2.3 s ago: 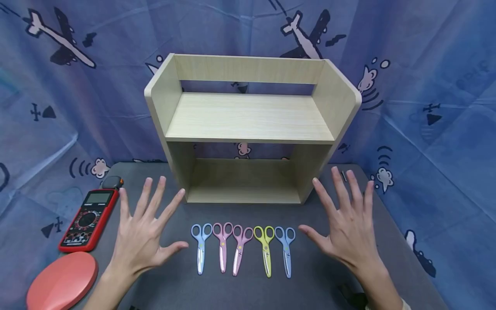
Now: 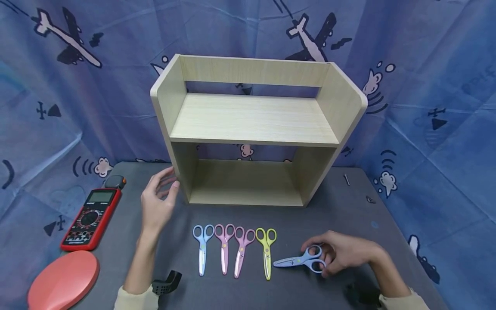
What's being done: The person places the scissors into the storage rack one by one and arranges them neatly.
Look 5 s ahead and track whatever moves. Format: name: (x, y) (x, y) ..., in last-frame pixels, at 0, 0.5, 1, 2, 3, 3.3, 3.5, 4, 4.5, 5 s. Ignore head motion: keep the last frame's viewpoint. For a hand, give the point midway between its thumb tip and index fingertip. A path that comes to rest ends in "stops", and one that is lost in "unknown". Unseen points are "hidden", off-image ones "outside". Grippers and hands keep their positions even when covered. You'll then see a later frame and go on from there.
light blue scissors: (301, 260) (279, 193) (234, 110) (191, 116) stops
yellow scissors: (267, 251) (267, 251) (267, 251) (267, 251) (267, 251) (267, 251) (267, 251) (276, 257) (279, 256) (260, 167)
right hand: (320, 261) (300, 204) (246, 123) (201, 126) (263, 221) (273, 237) (275, 237) (286, 254) (296, 255) (282, 174)

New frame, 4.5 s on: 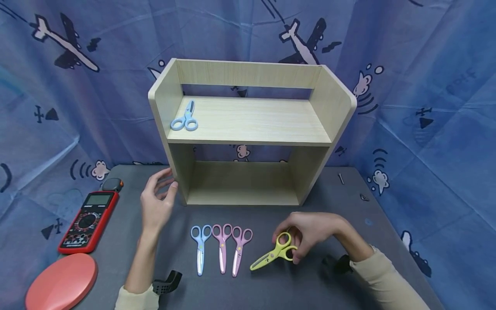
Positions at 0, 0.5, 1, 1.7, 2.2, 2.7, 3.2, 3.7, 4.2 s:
yellow scissors: (275, 253) (255, 166) (232, 110) (213, 116) stops
pink scissors: (239, 249) (239, 249) (239, 249) (239, 249) (239, 249) (239, 249) (239, 249) (244, 250) (254, 253)
right hand: (291, 252) (277, 173) (242, 116) (220, 127) (225, 129) (246, 207) (249, 237) (254, 239) (269, 251)

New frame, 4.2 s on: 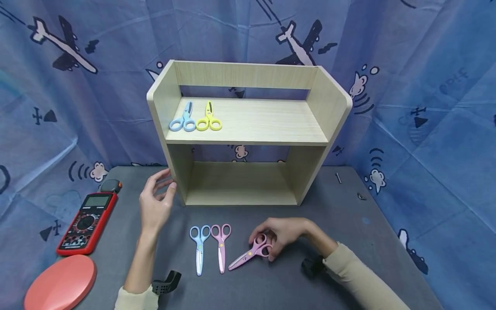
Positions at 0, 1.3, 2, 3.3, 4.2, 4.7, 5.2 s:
pink scissors: (253, 252) (238, 110) (232, 116) stops
pink scissors: (221, 245) (221, 245) (221, 245) (221, 245) (230, 261) (232, 242) (248, 150)
right hand: (267, 251) (245, 120) (238, 126) (231, 230) (244, 255) (248, 244) (262, 163)

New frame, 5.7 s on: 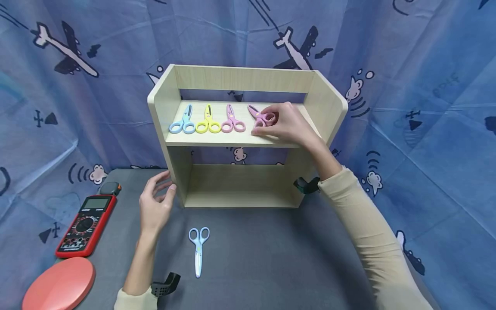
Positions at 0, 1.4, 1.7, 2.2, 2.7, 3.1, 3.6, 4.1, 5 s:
light blue scissors: (198, 249) (198, 249) (198, 249) (198, 256) (208, 258) (216, 262) (238, 196) (281, 112) (279, 120)
right hand: (264, 125) (222, 216) (208, 236) (211, 240) (222, 248) (232, 259) (255, 199) (289, 119) (289, 125)

